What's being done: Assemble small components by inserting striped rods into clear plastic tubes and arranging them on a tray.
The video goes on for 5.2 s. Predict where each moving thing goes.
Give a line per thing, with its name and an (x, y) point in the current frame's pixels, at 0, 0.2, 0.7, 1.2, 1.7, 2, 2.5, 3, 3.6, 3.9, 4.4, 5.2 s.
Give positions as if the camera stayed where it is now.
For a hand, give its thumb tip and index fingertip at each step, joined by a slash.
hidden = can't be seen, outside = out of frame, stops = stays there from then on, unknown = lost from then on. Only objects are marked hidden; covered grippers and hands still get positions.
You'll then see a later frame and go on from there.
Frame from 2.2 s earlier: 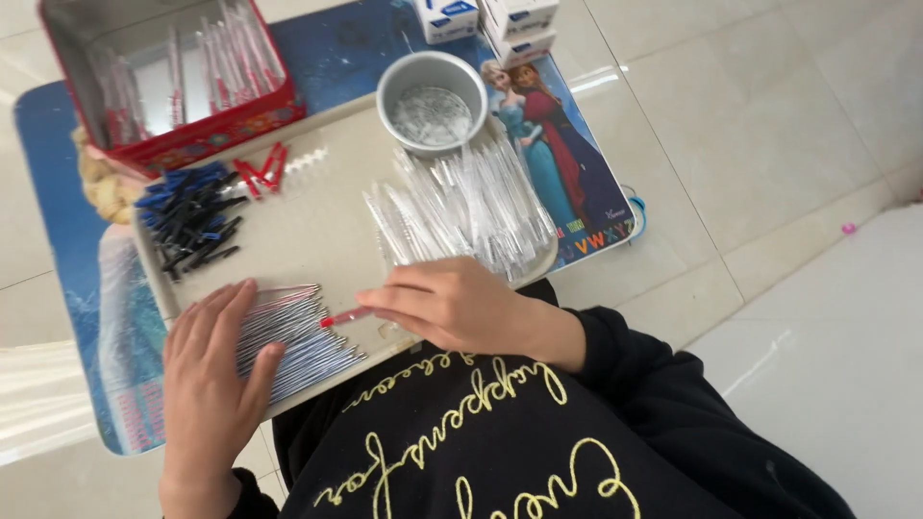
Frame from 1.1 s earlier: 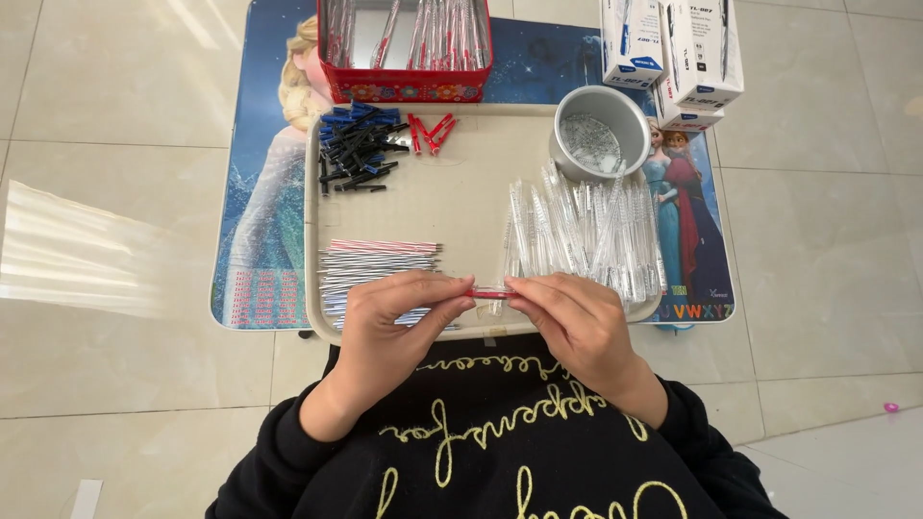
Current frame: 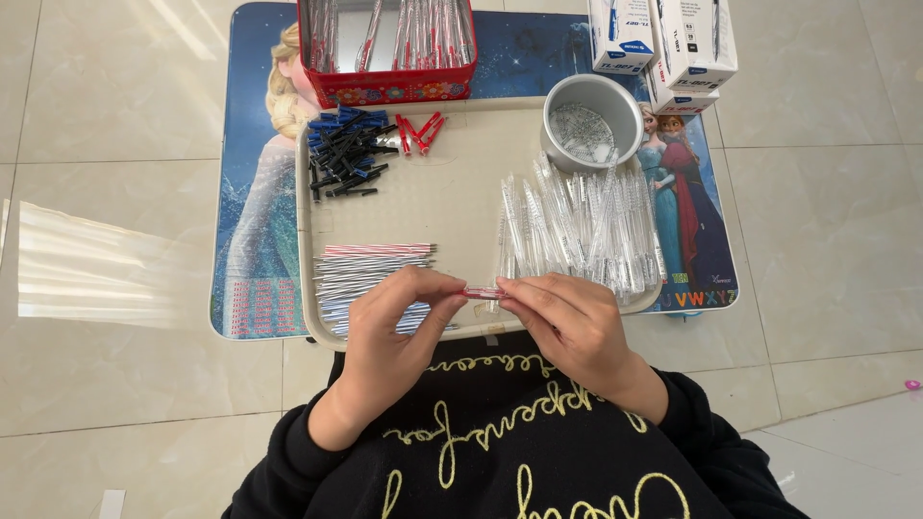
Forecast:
clear plastic pen barrel: (502, 294) (501, 292) (504, 289) (505, 293) (523, 284) (528, 292) (536, 273) (585, 220) (582, 276) (571, 274) (609, 199) (541, 250)
red pen clip insert: (479, 293) (466, 289) (458, 285) (420, 256) (420, 156) hidden hidden hidden hidden hidden hidden hidden
red-striped pen refill: hidden hidden hidden hidden hidden hidden (458, 307) (448, 291) (483, 290) (485, 291) (446, 267) (348, 238)
left hand: (460, 297)/(463, 285) (442, 289)/(446, 280) (432, 284)/(434, 277) (404, 281)/(397, 276) (404, 169)/(404, 159) (432, 208)/(434, 195) (447, 321)/(477, 297) (411, 313)/(436, 317) (427, 314)/(455, 308) (436, 313)/(462, 305) (401, 300)/(424, 293) (315, 242)/(326, 241)
right hand: (505, 295)/(496, 286) (508, 294)/(499, 285) (511, 293)/(505, 286) (513, 296)/(505, 287) (530, 286)/(526, 279) (535, 286)/(529, 280) (505, 282)/(496, 292) (613, 211)/(599, 203) (534, 295)/(524, 268) (536, 282)/(526, 275) (564, 206)/(550, 206) (559, 256)/(529, 234)

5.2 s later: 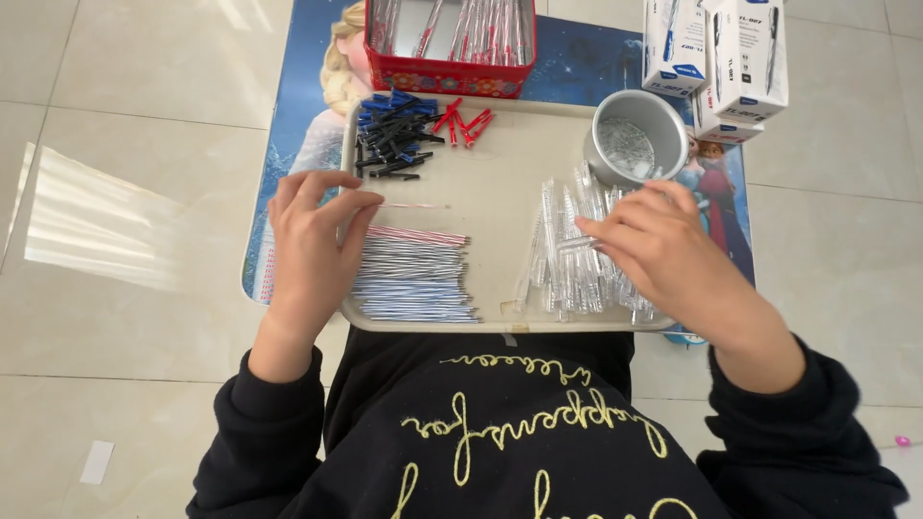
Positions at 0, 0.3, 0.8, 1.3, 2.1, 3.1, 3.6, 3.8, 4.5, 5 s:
red-striped pen refill: (401, 205) (418, 222) (415, 227) hidden hidden hidden hidden hidden hidden hidden
clear plastic pen barrel: (430, 29) (430, 29) (430, 29) (497, 94) (649, 242) (618, 267) (624, 277) (619, 263) (606, 241) (637, 263)
red pen clip insert: hidden hidden hidden hidden hidden (541, 270) (540, 277) (532, 269) (511, 248) (466, 129)
left hand: (369, 204)/(379, 204) (389, 215)/(402, 218) (365, 216)/(396, 219) (426, 20)/(434, 23) (558, 243)/(584, 227) (519, 289)/(516, 269) (513, 278)/(504, 286) (507, 275)/(501, 279) (479, 261)/(475, 249) (451, 140)/(454, 130)
right hand: (605, 251)/(580, 225) (612, 259)/(565, 258) (623, 264)/(586, 252) (608, 267)/(611, 230) (597, 248)/(566, 219) (574, 271)/(553, 257) (572, 279)/(557, 264) (584, 267)/(566, 256) (604, 236)/(584, 238) (602, 256)/(584, 257)

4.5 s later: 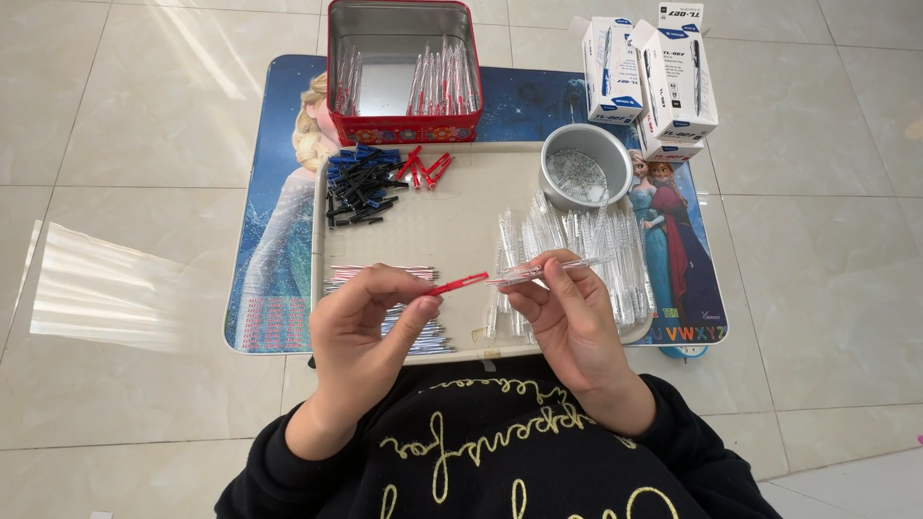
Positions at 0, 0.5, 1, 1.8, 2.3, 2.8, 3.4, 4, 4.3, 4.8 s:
clear plastic pen barrel: (548, 270) (569, 287) (557, 295) (565, 276) (553, 248) (572, 245) (543, 268) (628, 248) hidden hidden
red pen clip insert: (459, 284) (426, 178) hidden hidden hidden hidden hidden hidden hidden hidden
red-striped pen refill: hidden hidden hidden (485, 323) (467, 303) (370, 250) (381, 242) stops
left hand: (430, 299)/(425, 288) (414, 188)/(415, 180) (469, 313)/(507, 312) (467, 339)/(491, 345) (434, 325)/(451, 318) (366, 263)/(379, 254) (457, 305)/(501, 297) (541, 173)/(561, 186) (600, 133)/(619, 135) (493, 44)/(489, 62)
right hand: (554, 265)/(537, 268) (548, 283)/(534, 285) (524, 301)/(517, 306) (551, 276)/(520, 286) (552, 247)/(524, 258) (573, 245)/(544, 256) (510, 279)/(492, 287) (621, 270)/(609, 271) (590, 273)/(593, 294) (552, 266)/(572, 298)

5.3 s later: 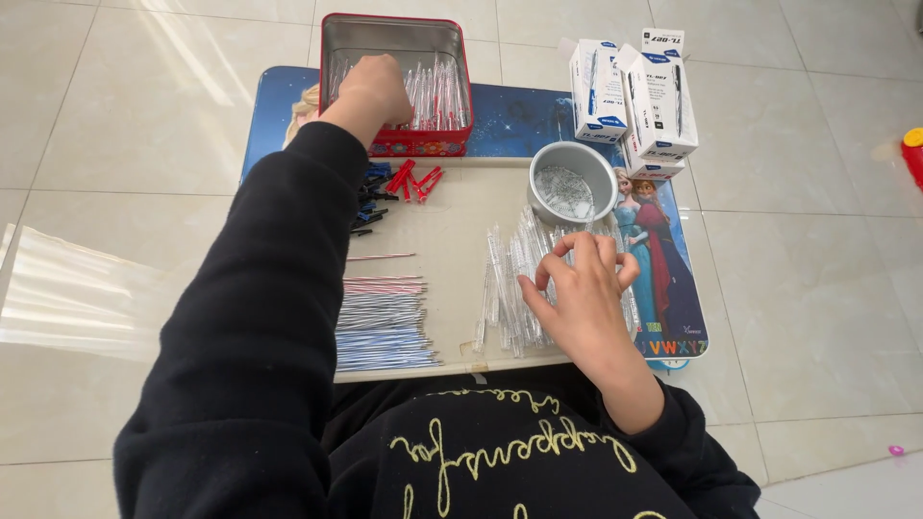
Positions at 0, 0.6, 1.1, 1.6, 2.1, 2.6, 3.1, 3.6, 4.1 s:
clear plastic pen barrel: hidden hidden (530, 295) (532, 298) (536, 299) (536, 290) (540, 265) (563, 264) (557, 268)
red pen clip insert: hidden hidden (470, 303) (473, 310) (473, 310) (461, 306) (416, 232) (406, 173) (425, 169)
left hand: (386, 113)/(390, 106) (444, 120)/(460, 116) (442, 315)/(445, 296) (448, 324)/(447, 303) (448, 320)/(445, 306) (436, 316)/(430, 322) (392, 254)/(394, 262) (398, 185)/(390, 178) (426, 181)/(405, 155)
right hand: (524, 279)/(543, 293) (559, 274)/(549, 259) (532, 295)/(508, 284) (528, 302)/(503, 293) (525, 302)/(500, 296) (529, 293)/(510, 289) (557, 258)/(533, 260) (573, 258)/(548, 260) (567, 261)/(543, 265)

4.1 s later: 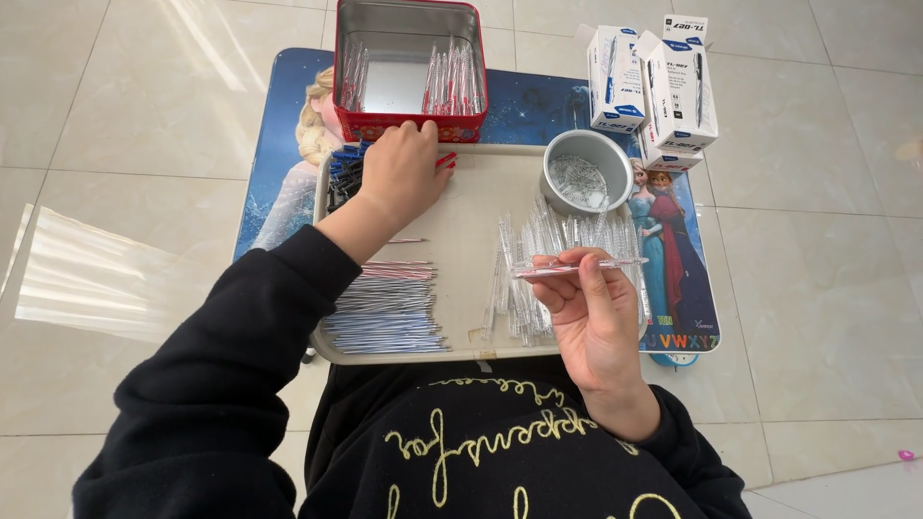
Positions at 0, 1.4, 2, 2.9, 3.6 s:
clear plastic pen barrel: (580, 267) (576, 260) (563, 269) (564, 276) (666, 240)
red-striped pen refill: hidden (494, 313) (464, 310) (459, 313) (399, 233)
left hand: (444, 173)/(423, 145) (474, 326)/(500, 347) (471, 317)/(480, 314) (472, 319)/(482, 310) (389, 235)/(391, 233)
right hand: (590, 260)/(565, 263) (566, 259)/(535, 279) (560, 267)/(518, 270) (562, 277)/(521, 260) (686, 230)/(643, 243)

